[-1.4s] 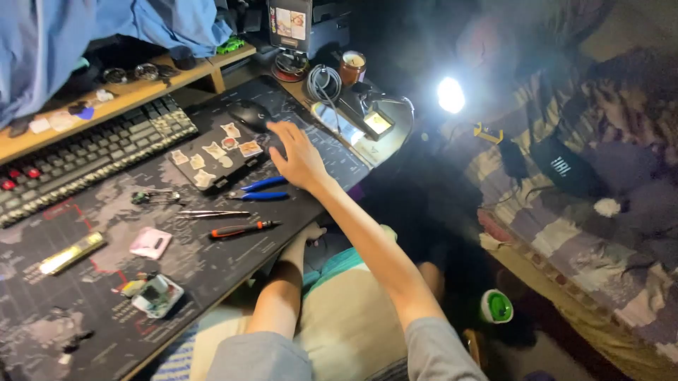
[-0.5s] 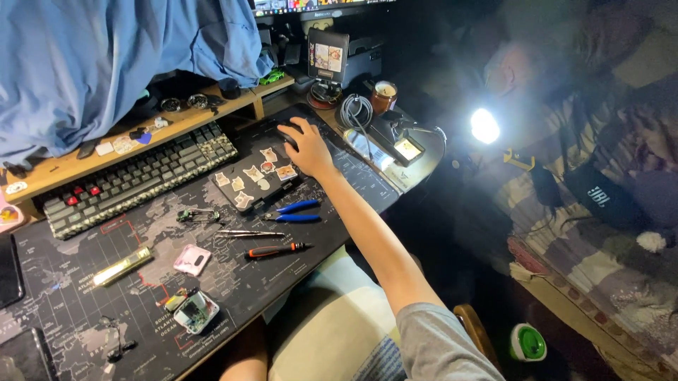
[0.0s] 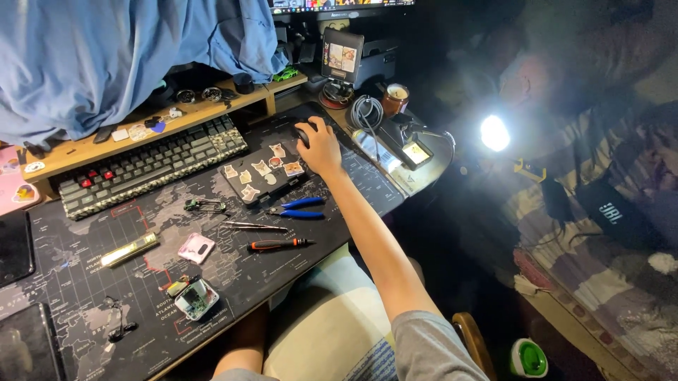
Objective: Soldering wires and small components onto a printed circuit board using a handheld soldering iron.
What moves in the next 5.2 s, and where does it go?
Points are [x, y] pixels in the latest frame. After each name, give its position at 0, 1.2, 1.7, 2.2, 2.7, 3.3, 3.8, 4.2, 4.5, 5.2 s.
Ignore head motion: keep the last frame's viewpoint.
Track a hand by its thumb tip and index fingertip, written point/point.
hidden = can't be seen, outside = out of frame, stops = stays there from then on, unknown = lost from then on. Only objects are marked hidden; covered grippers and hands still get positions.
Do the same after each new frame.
small open device with green circuit board and silver battery: [196, 298] [196, 298] [196, 298] [194, 316] stops
left hand: [283, 271]/[280, 272] [305, 312]/[307, 320] [204, 355]/[185, 375] [208, 319]/[185, 295] [201, 318]/[178, 293] [195, 315]/[177, 289] stops
right hand: [300, 141]/[298, 127] [274, 150]/[272, 147] [213, 300]/[201, 293] [195, 303]/[188, 294] [194, 298]/[199, 300] [198, 301]/[202, 303] stops

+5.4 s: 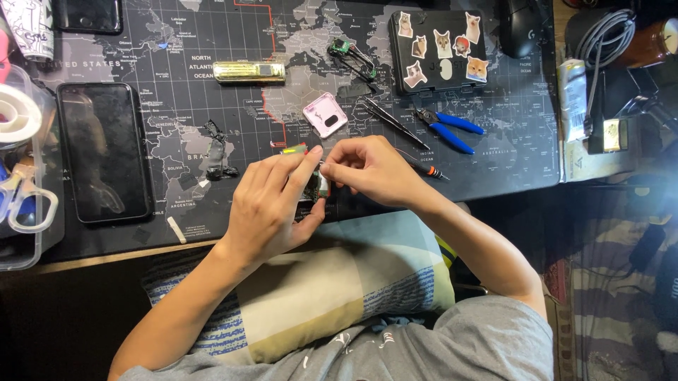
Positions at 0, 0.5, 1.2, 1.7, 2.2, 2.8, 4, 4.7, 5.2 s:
left hand: [320, 193]/[320, 149] [321, 197]/[325, 147] [320, 196]/[331, 149] [320, 194]/[329, 149] [322, 196]/[335, 156] [320, 199]/[338, 164] [320, 192]/[328, 148] stops
right hand: [323, 171]/[326, 177] [322, 177]/[326, 181] [329, 166]/[326, 166] [338, 165]/[337, 162] [345, 164]/[341, 163] stops

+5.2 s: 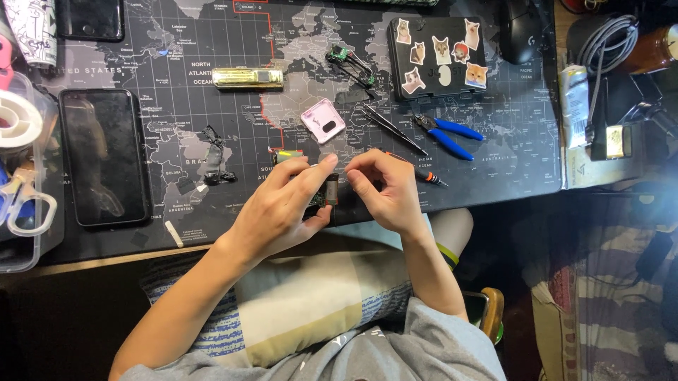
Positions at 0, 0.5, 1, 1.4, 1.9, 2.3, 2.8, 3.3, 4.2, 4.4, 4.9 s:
left hand: [324, 197]/[335, 157] [325, 197]/[340, 167] [325, 195]/[338, 166] [328, 197]/[337, 163] [331, 197]/[339, 166] [320, 194]/[337, 170] [318, 197]/[325, 188] [326, 193]/[333, 175] [321, 195]/[335, 158] stops
right hand: [350, 170]/[347, 170] [331, 189]/[329, 174] [333, 191]/[329, 175] [334, 181]/[330, 170] [338, 164]/[332, 171] [335, 187]/[329, 161] [340, 201]/[330, 166] [331, 199]/[328, 160] [330, 199]/[335, 157] stops

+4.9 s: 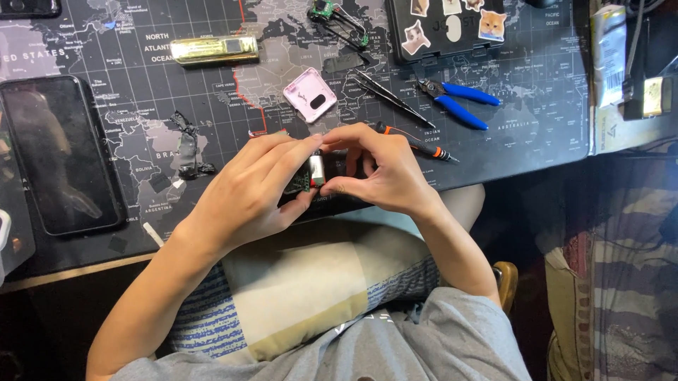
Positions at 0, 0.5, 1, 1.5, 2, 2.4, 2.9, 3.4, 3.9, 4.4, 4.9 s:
black-handled soldering iron: outside outside outside outside outside outside outside outside [644, 106] [556, 147] [445, 199]
right hand: [320, 190]/[324, 141] [319, 189]/[323, 140] [322, 191]/[325, 141] [324, 187]/[325, 139] [326, 188]/[326, 138] [323, 189]/[323, 140] [322, 189]/[324, 139] [543, 153]/[538, 134] outside outside/[673, 186] [468, 203]/[458, 193]

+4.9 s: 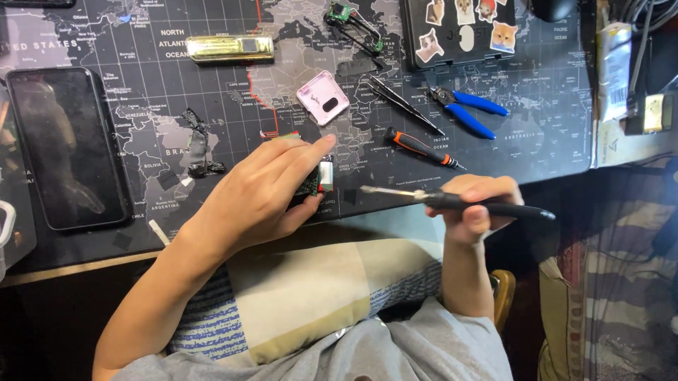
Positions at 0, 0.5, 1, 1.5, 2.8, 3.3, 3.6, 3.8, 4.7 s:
black-handled soldering iron: [456, 201] [428, 206] [424, 205] [425, 205] [422, 207] [420, 208] [438, 203] [442, 199] [362, 146]
right hand: [478, 207]/[467, 196] [426, 210]/[425, 201] [419, 208]/[420, 199] [421, 208]/[421, 202] [415, 209]/[416, 210] [411, 209]/[414, 211] [445, 206]/[444, 207] [456, 207]/[456, 203] [325, 204]/[354, 169]

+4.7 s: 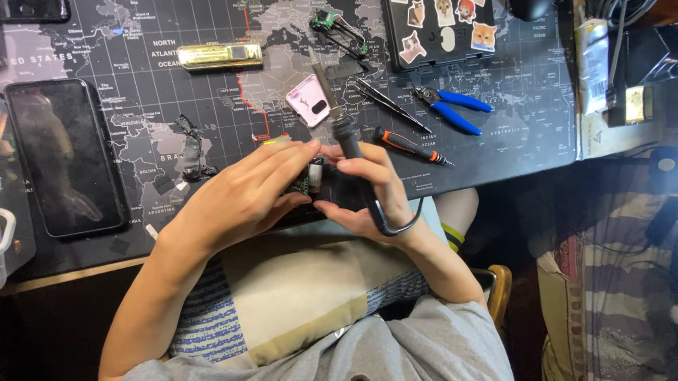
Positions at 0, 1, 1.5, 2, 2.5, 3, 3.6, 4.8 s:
small open device with green circuit board and silver battery: [306, 179] [303, 163] [307, 161] [307, 159] [303, 156] [304, 153] [305, 155] [300, 165]
black-handled soldering iron: [349, 143] [342, 121] [342, 121] [342, 123] [339, 123] [338, 123] [340, 124] [360, 133]
left hand: [309, 196]/[316, 146] [313, 188]/[309, 182] [311, 191]/[311, 180] [307, 190]/[315, 169] [302, 181]/[309, 170] [304, 179]/[314, 167] [298, 177]/[304, 171] [301, 182]/[299, 145]
right hand: [318, 203]/[343, 167] [331, 176]/[340, 139] [335, 175]/[341, 135] [330, 173]/[338, 137] [327, 171]/[336, 141] [324, 169]/[335, 140] [324, 170]/[336, 141] [343, 171]/[356, 156]

